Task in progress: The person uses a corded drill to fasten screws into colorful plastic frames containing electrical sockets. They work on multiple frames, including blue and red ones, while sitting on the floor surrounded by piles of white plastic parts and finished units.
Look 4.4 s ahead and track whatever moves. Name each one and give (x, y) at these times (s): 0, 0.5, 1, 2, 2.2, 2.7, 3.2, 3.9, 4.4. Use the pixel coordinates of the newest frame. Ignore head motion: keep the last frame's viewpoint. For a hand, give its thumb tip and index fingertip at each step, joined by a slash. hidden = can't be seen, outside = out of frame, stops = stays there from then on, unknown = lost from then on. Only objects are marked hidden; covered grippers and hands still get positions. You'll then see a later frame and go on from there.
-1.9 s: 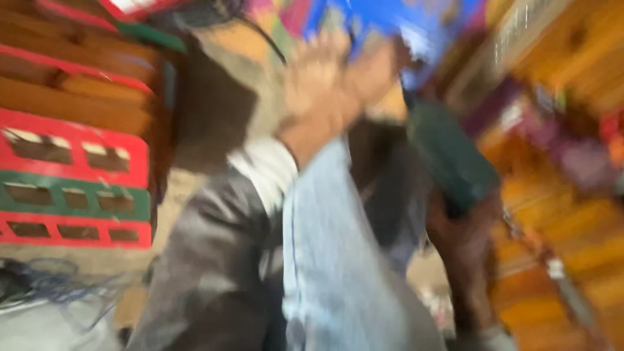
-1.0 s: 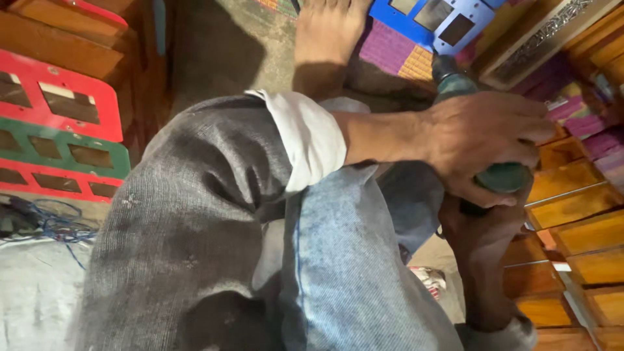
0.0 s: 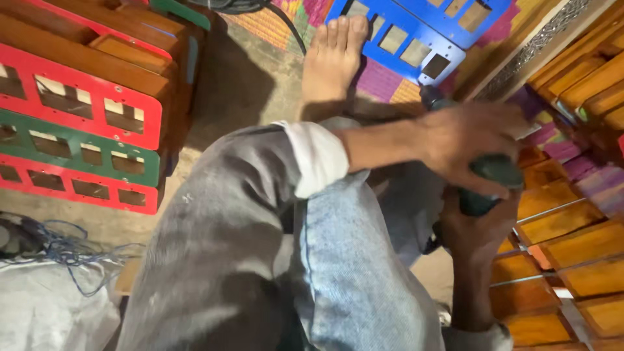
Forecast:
green corded drill: (473, 156) (476, 159) (490, 179) (406, 119) (413, 120) (400, 121) (403, 124) (396, 124) (396, 124)
left hand: (491, 179)/(496, 150) (386, 31)/(387, 38) (381, 65)/(395, 51) (326, 23)/outside (326, 27)/outside (327, 26)/outside (327, 30)/outside (322, 38)/(316, 1) (321, 38)/outside
right hand: (452, 182)/(478, 171) (455, 184)/(498, 170) (463, 208)/(511, 194) (397, 164)/(433, 130) (399, 161)/(442, 129) (390, 162)/(425, 129) (387, 162)/(434, 132) (383, 167)/(426, 128) (381, 165)/(428, 129)

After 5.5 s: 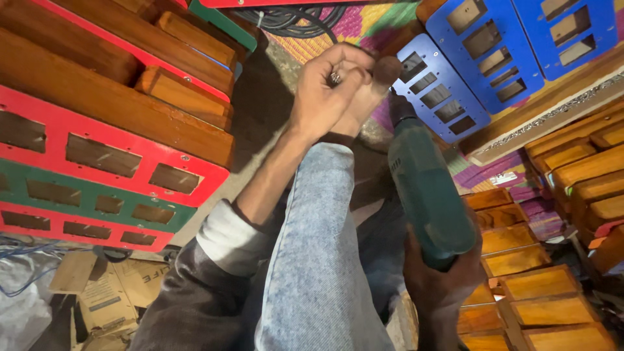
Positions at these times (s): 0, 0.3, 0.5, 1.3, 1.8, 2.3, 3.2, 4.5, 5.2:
green corded drill: (429, 187) (435, 186) (442, 183) (501, 164) (495, 159) (506, 157) (523, 171) (530, 152) (591, 143)
left hand: (357, 75)/(368, 66) (377, 100)/(382, 78) (386, 94)/(398, 81) (392, 91)/(390, 84) (393, 83)/(391, 75) (417, 62)/(413, 58) (431, 50)/(429, 47) (422, 29)/(416, 25) (455, 34)/(449, 20)
right hand: (411, 227)/(461, 205) (412, 224)/(464, 205) (419, 223)/(466, 209) (467, 202)/(525, 190) (460, 202)/(520, 187) (468, 198)/(543, 181) (487, 208)/(568, 187) (490, 192)/(568, 171) (546, 197)/outside

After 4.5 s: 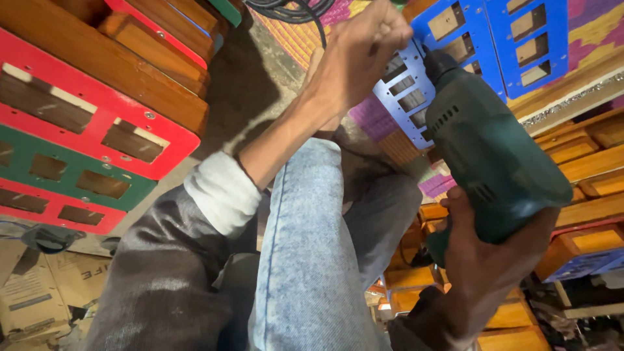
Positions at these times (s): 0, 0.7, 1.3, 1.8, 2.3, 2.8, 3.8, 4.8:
green corded drill: (492, 156) (544, 152) (558, 127) (536, 110) (530, 141) (571, 125) (589, 117) (604, 125)
left hand: (404, 31)/(398, 27) (431, 43)/(428, 28) (469, 7)/(463, 8) (462, 12)/outside (450, 4)/outside outside (468, 7)/(474, 3) outside
right hand: (455, 192)/(523, 176) (503, 200)/(578, 185) (510, 175)/(586, 160) (502, 168)/(561, 128) (497, 177)/(531, 162) (530, 164)/(588, 154) (563, 163)/outside (571, 164)/outside

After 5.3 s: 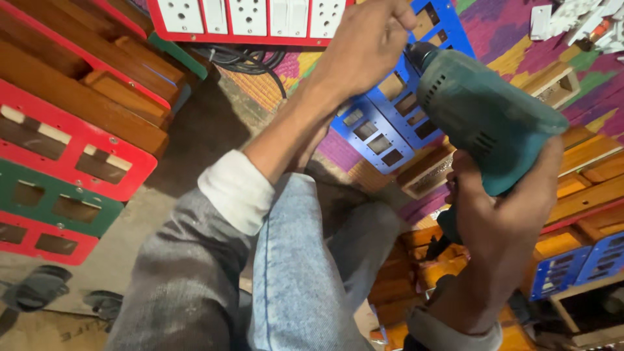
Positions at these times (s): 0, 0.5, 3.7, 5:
green corded drill: (486, 117) (489, 120) (427, 243) (352, 249)
right hand: (466, 156)/(510, 124) (464, 156)/(513, 132) (409, 274)/(459, 262) (339, 279)/(373, 266)

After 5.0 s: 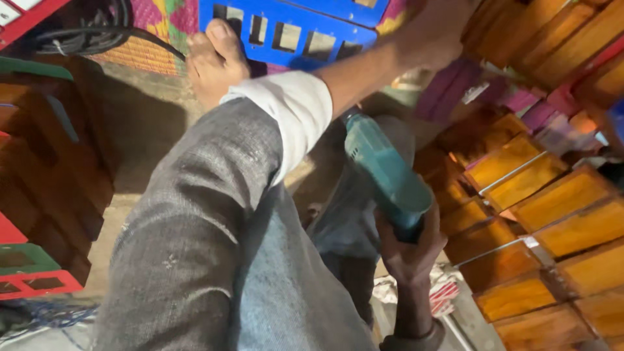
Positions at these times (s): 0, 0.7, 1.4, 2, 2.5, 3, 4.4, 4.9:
green corded drill: (387, 174) (362, 155) (386, 162) (371, 151) (369, 148) (381, 167) (390, 149) (390, 149)
blue socket frame on wooden box: (288, 35) (288, 35) (288, 35) (288, 35) (294, 34) (292, 37) (324, 30) (333, 29)
left hand: (464, 39)/(459, 32) (422, 200)/(417, 156) (424, 122)/(423, 106) (355, 62)/(362, 48) (362, 62)/(363, 52) (353, 61)/(356, 54) (350, 89)/(354, 65) (363, 88)/(360, 63)
right hand: (383, 210)/(418, 183) (393, 194)/(421, 169) (402, 200)/(426, 173) (394, 199)/(419, 179) (400, 192)/(433, 171) (416, 209)/(434, 176) (359, 97)/(368, 76) (359, 92)/(370, 76)

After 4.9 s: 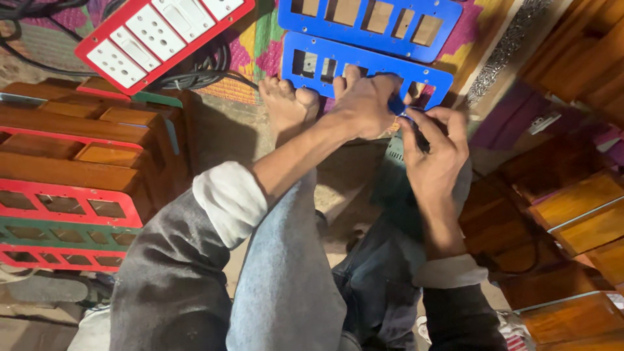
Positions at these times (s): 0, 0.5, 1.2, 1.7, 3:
blue socket frame on wooden box: (366, 75) (361, 77) (357, 72) (359, 66) (350, 72)
left hand: (405, 119)/(404, 96) (383, 107)/(390, 94) (366, 102)/(379, 89) (362, 92)/(380, 77) (303, 45)/outside
right hand: (400, 124)/(411, 109) (406, 133)/(414, 123) (415, 136)/(418, 127) (399, 145)/(398, 137) (396, 65)/(435, 43)

